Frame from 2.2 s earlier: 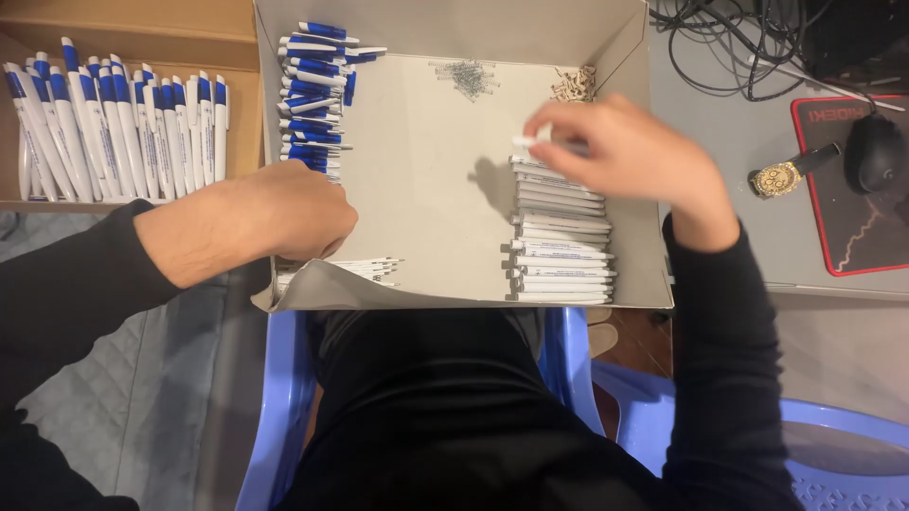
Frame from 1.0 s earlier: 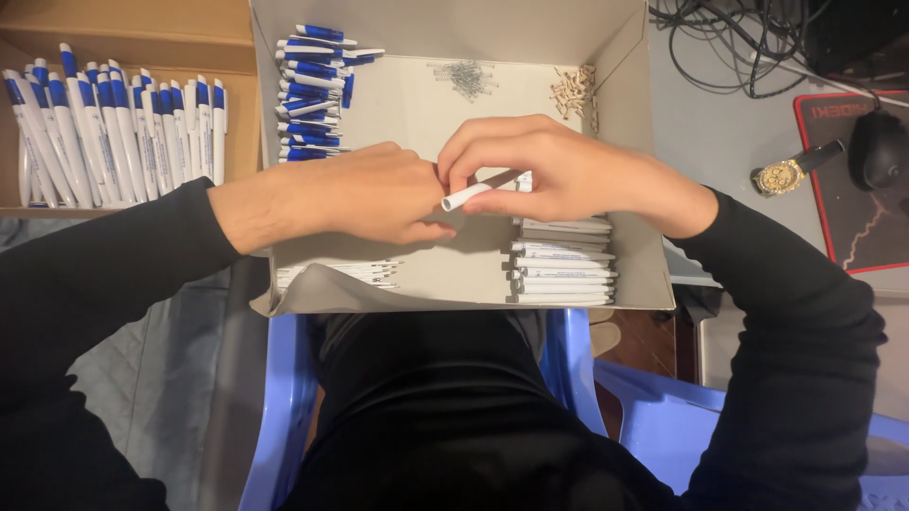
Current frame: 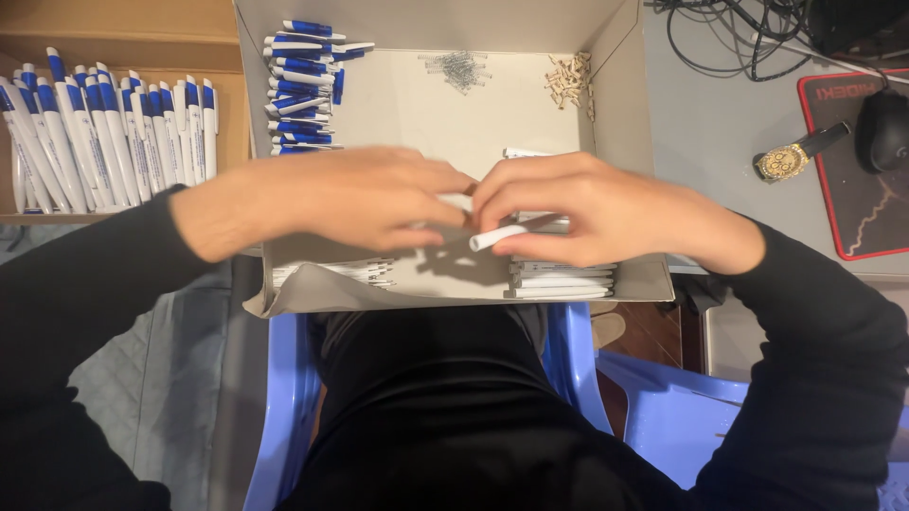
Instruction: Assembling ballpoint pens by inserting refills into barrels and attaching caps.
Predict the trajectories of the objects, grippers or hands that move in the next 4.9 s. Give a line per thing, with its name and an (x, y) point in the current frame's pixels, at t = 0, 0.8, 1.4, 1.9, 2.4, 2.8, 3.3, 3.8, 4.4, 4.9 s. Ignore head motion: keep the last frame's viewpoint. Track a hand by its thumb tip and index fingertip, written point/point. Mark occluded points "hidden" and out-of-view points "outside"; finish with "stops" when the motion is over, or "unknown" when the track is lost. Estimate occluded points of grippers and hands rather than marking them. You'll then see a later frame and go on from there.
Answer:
white pen barrel: (511, 230) (538, 223) hidden hidden hidden hidden hidden hidden hidden hidden
white pen barrel: (210, 143) (210, 143) (210, 143) (211, 158) (189, 54) (458, 203) (483, 227) (492, 220) (494, 213) (496, 210)
blue pen cap with white clip: (209, 97) (209, 97) (209, 97) (215, 96) outside (355, 201) (406, 209) (422, 211) stops
left hand: (437, 252)/(453, 238) (79, 40)/(123, 97) (222, 115)/(182, 118) (217, 121)/(197, 158) outside/(154, 26) (397, 211)/(391, 204) (434, 223)/(430, 214) (422, 224)/(430, 204) (412, 217)/(426, 207) (413, 220)/(426, 183)
right hand: (497, 250)/(477, 237) (550, 239)/(538, 226) (540, 229)/(558, 223) (587, 216)/(533, 212) (577, 211)/(528, 215) (531, 232)/(514, 178) (530, 241)/(522, 217) (541, 217)/(540, 226) (548, 203)/(548, 227) (546, 202)/(546, 228)

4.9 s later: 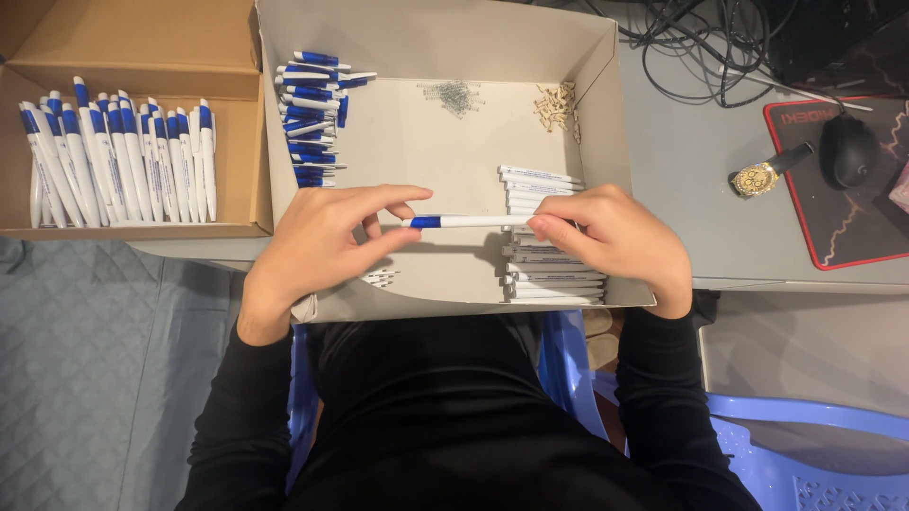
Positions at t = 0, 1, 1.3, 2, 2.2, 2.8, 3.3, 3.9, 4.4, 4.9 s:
left hand: (414, 233)/(426, 200) (417, 229)/(429, 226) (416, 231)/(434, 220) (409, 224)/(437, 213) (407, 224)/(435, 214) (409, 216)/(427, 220) (413, 214)/(421, 233) (410, 232)/(424, 211) (404, 225)/(420, 215) (402, 225)/(413, 220)

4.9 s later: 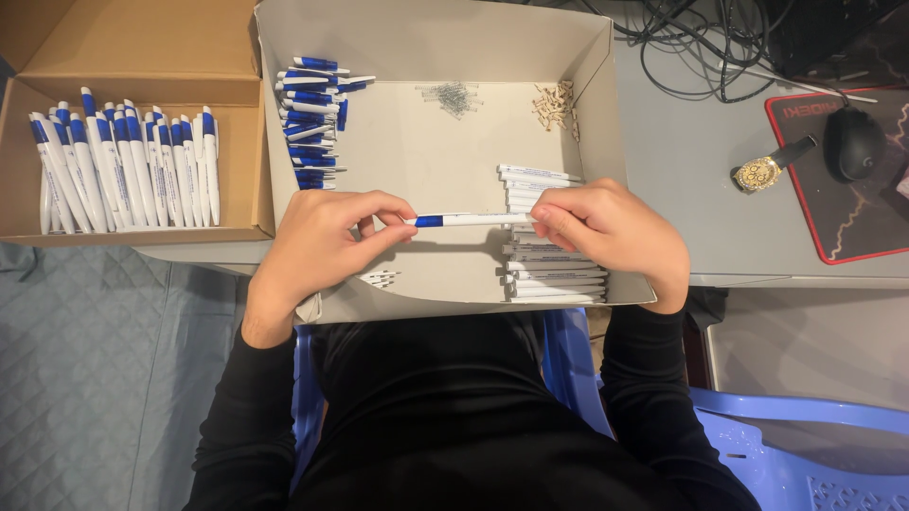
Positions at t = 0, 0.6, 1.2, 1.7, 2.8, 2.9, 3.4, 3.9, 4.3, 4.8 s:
left hand: (400, 226)/(411, 221) (403, 222)/(411, 228) (399, 219)/(406, 234) (398, 214)/(400, 238) (400, 225)/(412, 232) (401, 224)/(411, 233) (402, 220)/(405, 240) (408, 233)/(413, 230) (408, 237)/(416, 224) (401, 230)/(410, 231)
right hand: (539, 207)/(547, 239) (540, 215)/(537, 229) (540, 220)/(535, 224) (536, 225)/(530, 222) (538, 219)/(536, 231) (538, 221)/(534, 230) (535, 227)/(536, 223) (539, 212)/(538, 233) (539, 205)/(549, 234) (540, 216)/(537, 230)

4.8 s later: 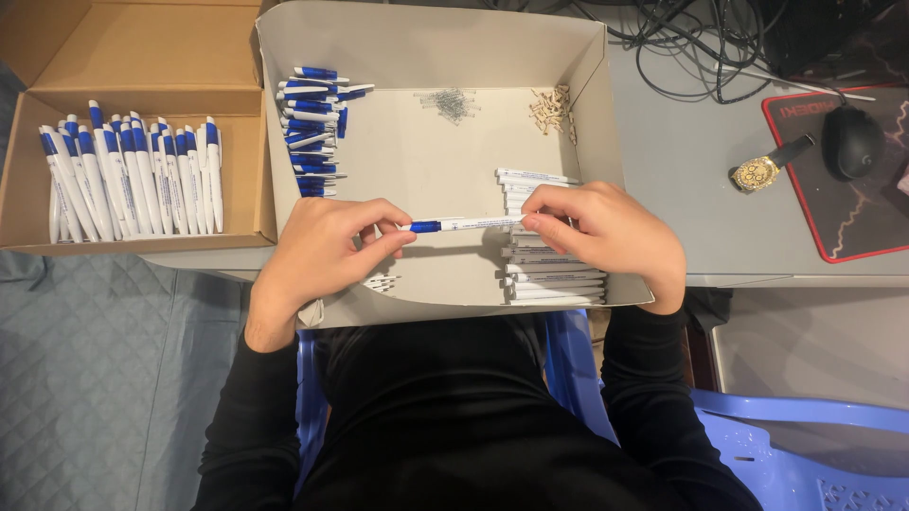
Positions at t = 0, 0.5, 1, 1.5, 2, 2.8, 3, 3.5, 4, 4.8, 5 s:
left hand: (400, 234)/(408, 235) (401, 230)/(407, 241) (402, 223)/(402, 248) (409, 242)/(403, 241) (401, 235)/(408, 243) (400, 221)/(396, 257) (400, 220)/(396, 256) (409, 240)/(420, 223) (403, 227)/(413, 235) (396, 212)/(387, 252) (398, 210)/(387, 254)
right hand: (537, 218)/(533, 232) (534, 223)/(530, 224) (538, 225)/(530, 220) (536, 214)/(532, 230) (536, 220)/(527, 231) (534, 229)/(525, 219) (532, 232)/(520, 218) (530, 218)/(531, 240) (534, 227)/(524, 229) (534, 228)/(521, 226) (534, 229)/(520, 223)

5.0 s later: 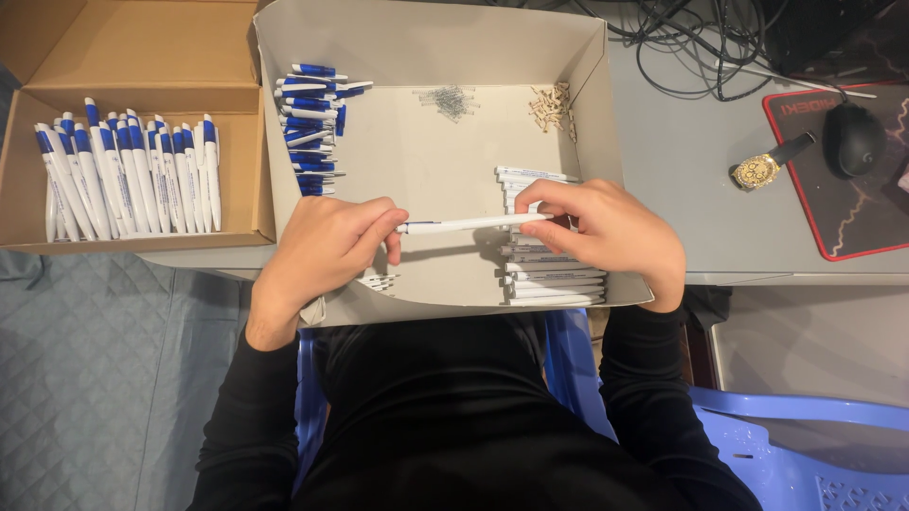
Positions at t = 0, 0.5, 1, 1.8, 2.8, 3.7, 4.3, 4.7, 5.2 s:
blue pen cap with white clip: (420, 227) (424, 227) (426, 226) (410, 206) (493, 59) (522, 53) hidden hidden hidden
left hand: (397, 208)/(386, 252) (409, 234)/(417, 215) (404, 228)/(417, 227) (388, 209)/(403, 190) (468, 59)/(474, 45) (465, 26)/(488, 29) (285, 133)/(283, 149) (241, 132)/(260, 143) (258, 124)/(283, 148)
right hand: (534, 228)/(520, 221) (531, 215)/(532, 238) (535, 222)/(524, 228) stops

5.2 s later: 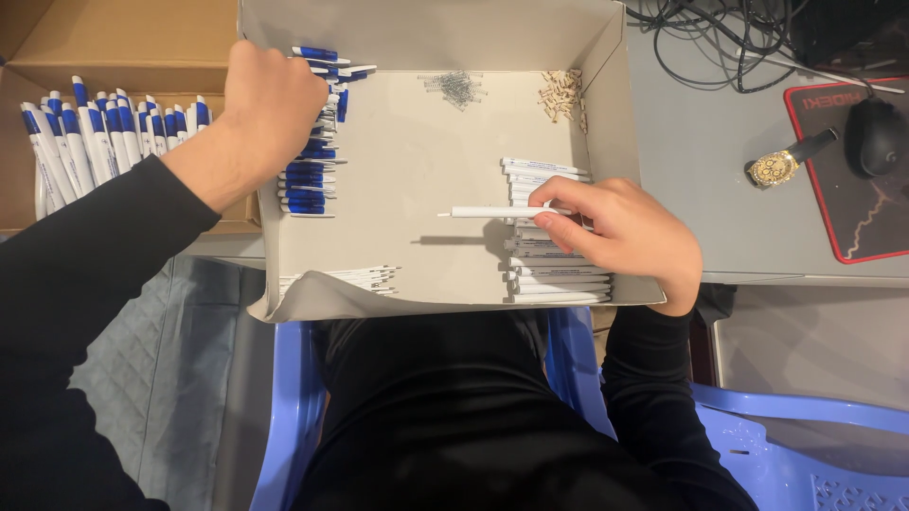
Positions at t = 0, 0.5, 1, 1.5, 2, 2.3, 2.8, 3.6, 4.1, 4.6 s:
white pen barrel: (501, 213) (501, 213) (511, 216) (528, 233) (528, 222) (530, 221) (529, 225) (529, 236) (530, 237) (539, 231)
thin white pen refill: (445, 214) (442, 214) (458, 217) (475, 221) (494, 225) (467, 222) (420, 235) hidden hidden hidden
left hand: (258, 106)/(284, 132) (346, 121)/(346, 119) (451, 227)/(451, 232) (488, 235)/(495, 229) (431, 232)/(474, 223) (403, 232)/(430, 225) (373, 225)/(369, 230) (390, 248)/(389, 244) (503, 238)/(492, 252) (492, 237)/(494, 242)
right hand: (543, 219)/(537, 215) (540, 219)/(536, 217) (543, 220)/(535, 223) (535, 233)/(531, 238) (544, 221)/(513, 218) (547, 218)/(505, 212) (550, 224)/(508, 220) (544, 233)/(501, 230) (542, 236)/(504, 231) (541, 233)/(505, 217)

